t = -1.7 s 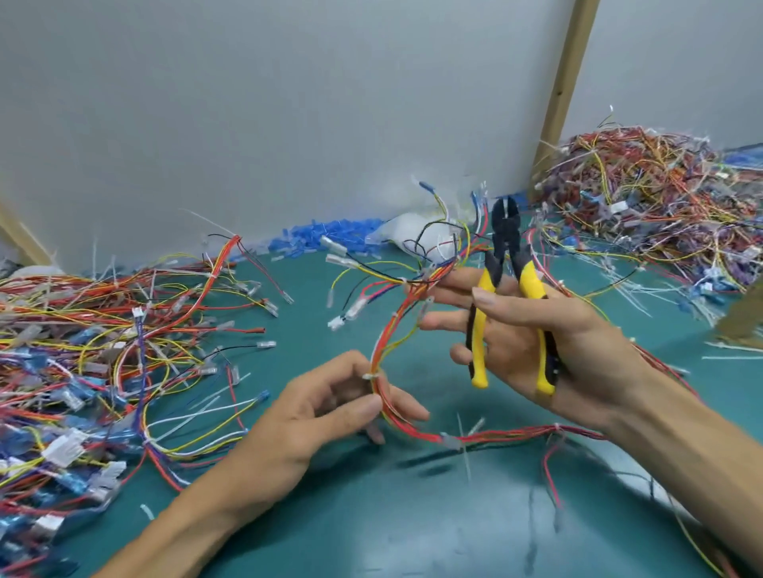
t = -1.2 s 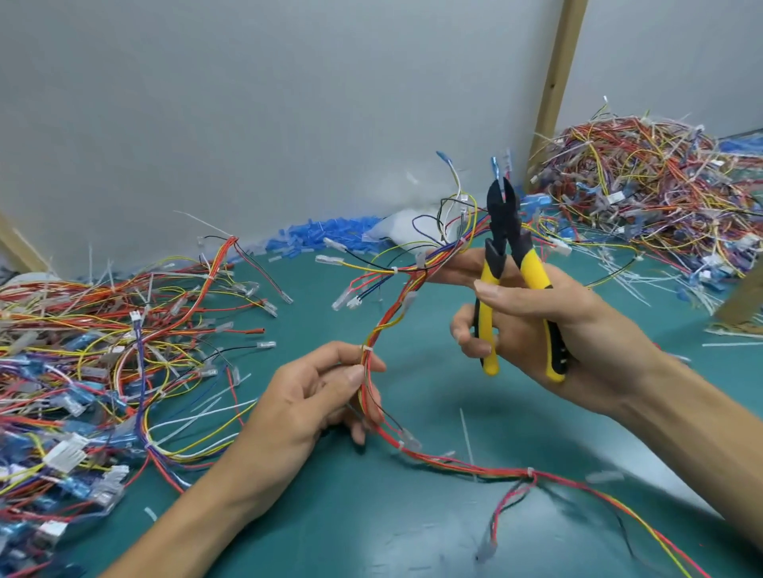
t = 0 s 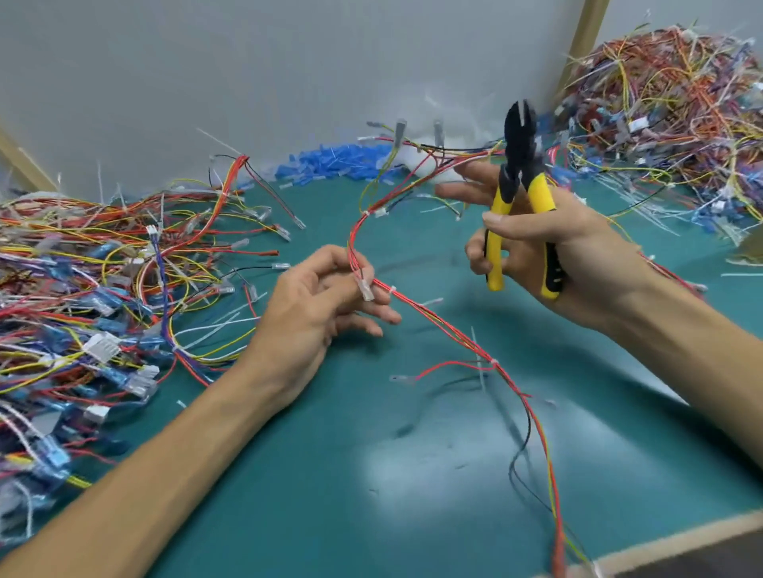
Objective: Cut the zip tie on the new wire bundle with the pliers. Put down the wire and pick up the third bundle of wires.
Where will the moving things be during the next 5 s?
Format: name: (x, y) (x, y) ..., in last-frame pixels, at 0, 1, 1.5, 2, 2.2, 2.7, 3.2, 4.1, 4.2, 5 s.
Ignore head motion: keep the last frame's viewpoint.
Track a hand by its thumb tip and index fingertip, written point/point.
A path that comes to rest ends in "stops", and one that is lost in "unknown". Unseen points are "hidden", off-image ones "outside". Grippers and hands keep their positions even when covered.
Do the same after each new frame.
yellow-handled cutting pliers: (522, 197) outside (530, 186) outside (543, 100) (464, 179) (492, 190) (508, 209) (508, 207) (520, 192)
red and yellow wire bundle: (391, 290) (714, 144) (663, 263) (645, 211) (619, 235) (602, 196) stops
red and yellow wire bundle: (656, 265) (656, 265) (671, 265) (668, 215) (637, 239) (634, 225) (631, 203) stops
multicolored wire bundle with zip ties: (176, 248) (176, 248) (176, 248) (176, 248) (176, 248) (176, 248) (176, 248) (176, 248) (220, 164) (435, 225)
left hand: (377, 282)/(369, 275) (410, 327)/(425, 282) (416, 334)/(426, 294) (416, 334)/(427, 291) (417, 335)/(428, 289) (410, 332)/(421, 307) (353, 279)/(331, 278) (290, 261)/(289, 231) (252, 236)/(230, 186) (430, 269)/(412, 187)
right hand: (483, 224)/(460, 180) outside (538, 200)/(550, 191) (587, 34)/outside (533, 125)/(521, 114) (454, 204)/(477, 213) (463, 198)/(448, 207) (480, 209)/(476, 226) (479, 209)/(476, 226) (475, 178)/(480, 206)

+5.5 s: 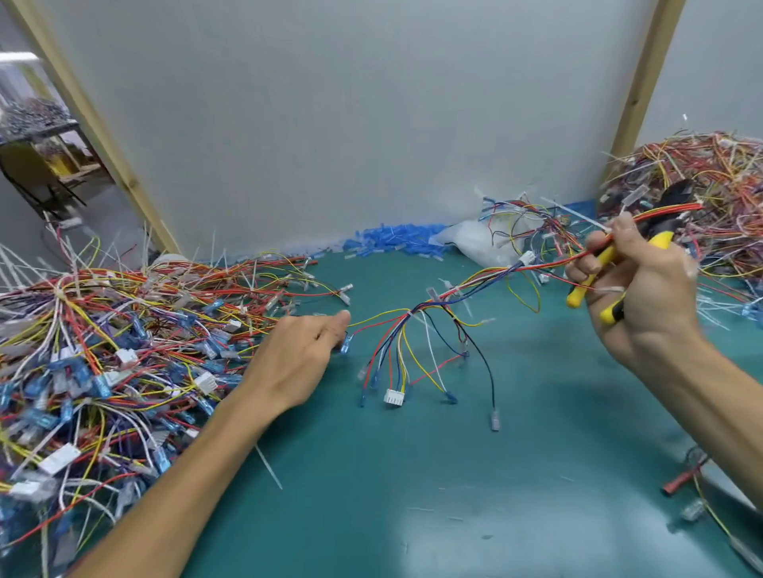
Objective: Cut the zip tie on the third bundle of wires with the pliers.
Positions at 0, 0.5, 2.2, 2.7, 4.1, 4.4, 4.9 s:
yellow-handled cutting pliers: (638, 250) (678, 263) (527, 314) (498, 324) (545, 284) (534, 291) (511, 316)
multicolored wire bundle with zip ties: (507, 269) (551, 250) (498, 425) (463, 417) (421, 368) (418, 361) (400, 357)
left hand: (344, 310)/(323, 355) (312, 317)/(308, 323) (429, 459)/(421, 468) (486, 445)/(490, 426) (429, 382)/(423, 389) (420, 371)/(424, 378) (410, 348)/(412, 356)
right hand: (611, 217)/(614, 236) outside (489, 319)/(475, 328) (454, 338)/(460, 331) (514, 271)/(515, 260) (504, 282)/(508, 269) (485, 310)/(496, 336)

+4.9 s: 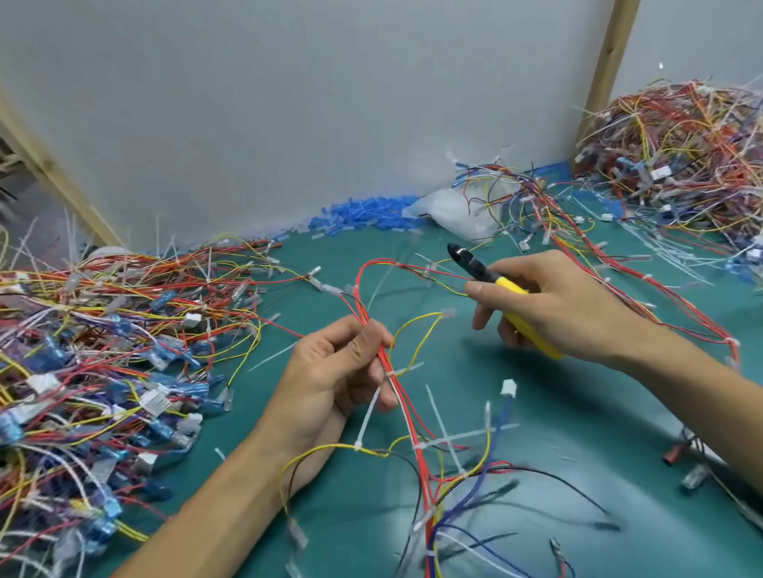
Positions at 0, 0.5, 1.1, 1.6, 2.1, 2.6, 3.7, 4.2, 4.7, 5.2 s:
yellow-handled cutting pliers: (501, 290) (475, 331) (483, 336) (484, 320) (485, 309) (518, 280) (513, 270) (474, 333) (471, 338) (483, 315)
multicolored wire bundle with zip ties: (384, 355) (392, 365) (385, 366) (375, 338) (372, 336) (385, 333) (482, 341) (452, 370) (450, 376) (461, 356)
left hand: (393, 336)/(396, 345) (376, 330)/(386, 339) (368, 327)/(377, 340) (364, 324)/(348, 279) (387, 359)/(333, 259) (370, 342)/(351, 270) (371, 323)/(386, 316) (368, 319)/(388, 285) (356, 307)/(363, 271) (341, 302)/(359, 295)
right hand: (472, 285)/(485, 312) (446, 345)/(441, 355) (452, 352)/(449, 359) (446, 321)/(441, 337) (446, 340)/(447, 319) (477, 279)/(479, 280) (468, 297)/(469, 265) (437, 360)/(428, 337) (449, 364)/(431, 349) (448, 345)/(441, 324)

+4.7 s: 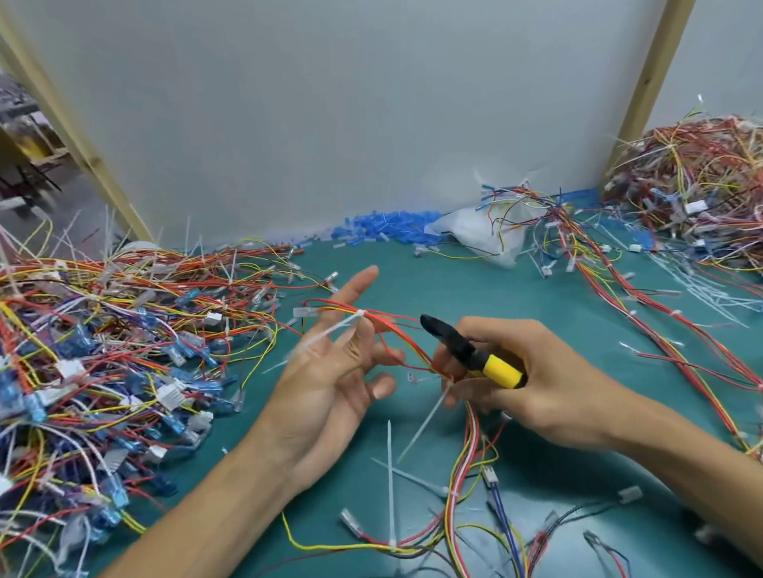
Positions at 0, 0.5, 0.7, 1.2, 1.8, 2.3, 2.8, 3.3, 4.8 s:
yellow-handled cutting pliers: (486, 361) (501, 339) (503, 335) (493, 331) (486, 352) (479, 365) (473, 360) (474, 364) (470, 352)
multicolored wire bundle with zip ties: (463, 399) (476, 379) (456, 387) (456, 404) (466, 424) (479, 442) (476, 454) (487, 463) (470, 445)
left hand: (374, 321)/(382, 285) (359, 315)/(377, 309) (349, 314)/(369, 319) (367, 329)/(387, 353) (385, 338)/(399, 361) (410, 352)/(417, 367) (402, 353)/(405, 349) (404, 354)/(414, 368) (399, 338)/(405, 384)
right hand: (462, 386)/(445, 369) (463, 366)/(457, 344) (470, 352)/(465, 351) (461, 348)/(476, 346) (459, 363)/(474, 359) (458, 381)/(480, 392) (450, 385)/(474, 388) (448, 382)/(478, 391) (469, 357)/(476, 352)

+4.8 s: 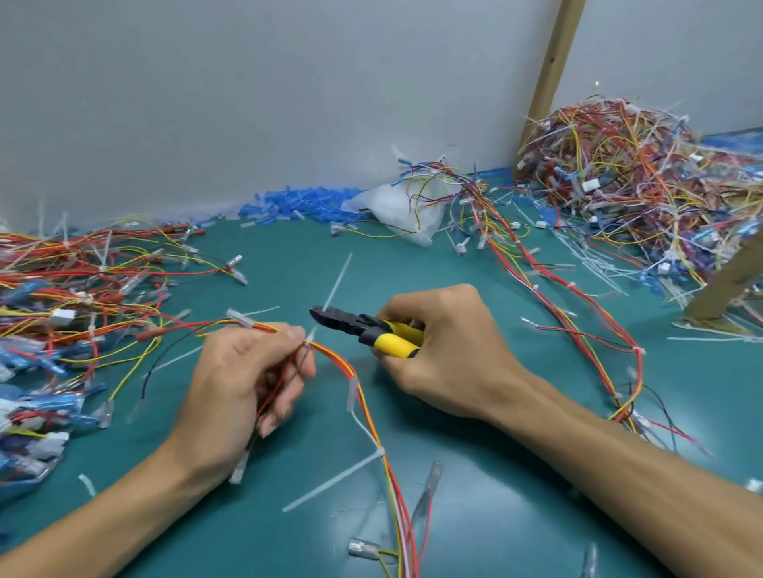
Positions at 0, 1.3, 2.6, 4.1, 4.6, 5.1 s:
yellow-handled cutting pliers: (379, 336) (390, 345) (395, 338) (401, 321) (383, 329) (389, 341)
multicolored wire bundle with zip ties: (374, 435) (369, 443) (389, 449) (389, 462) (378, 462) (356, 463)
left hand: (296, 327)/(305, 377) (278, 330)/(303, 378) (283, 332)/(293, 391) (305, 354)/(304, 397) (296, 353)/(300, 394) (281, 346)/(288, 390)
right hand: (377, 341)/(385, 336) (372, 347)/(383, 353) (391, 343)/(396, 356) (366, 343)/(398, 353) (354, 350)/(379, 344) (358, 363)/(369, 345)

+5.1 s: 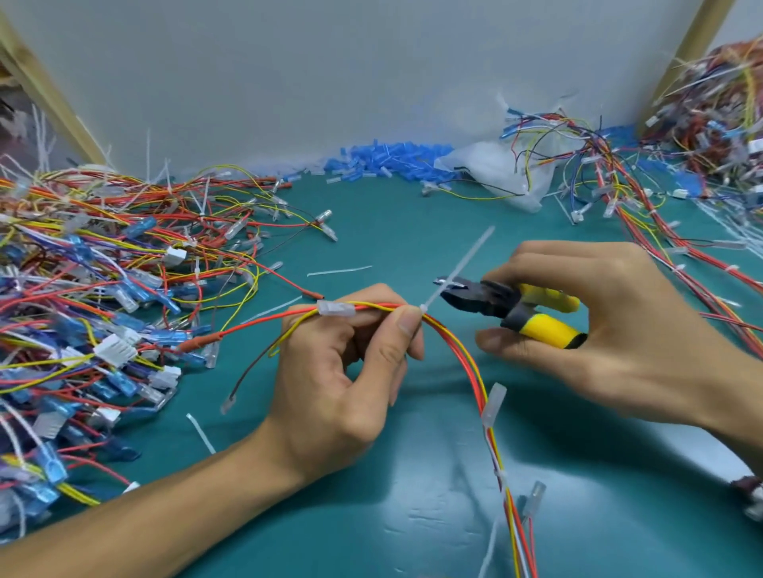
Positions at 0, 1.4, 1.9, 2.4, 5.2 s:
yellow-handled cutting pliers: (522, 312) (512, 317) (510, 319) (509, 329) hidden
multicolored wire bundle with zip ties: (494, 447) (495, 447) (503, 451) (510, 465) hidden
left hand: (407, 305)/(409, 354) (412, 296)/(395, 346) (413, 307)/(402, 349) (423, 307)/(414, 357) unknown
right hand: (483, 334)/(493, 314) (517, 311)/(508, 310) (504, 303)/(500, 295) (502, 332)/(484, 306) unknown

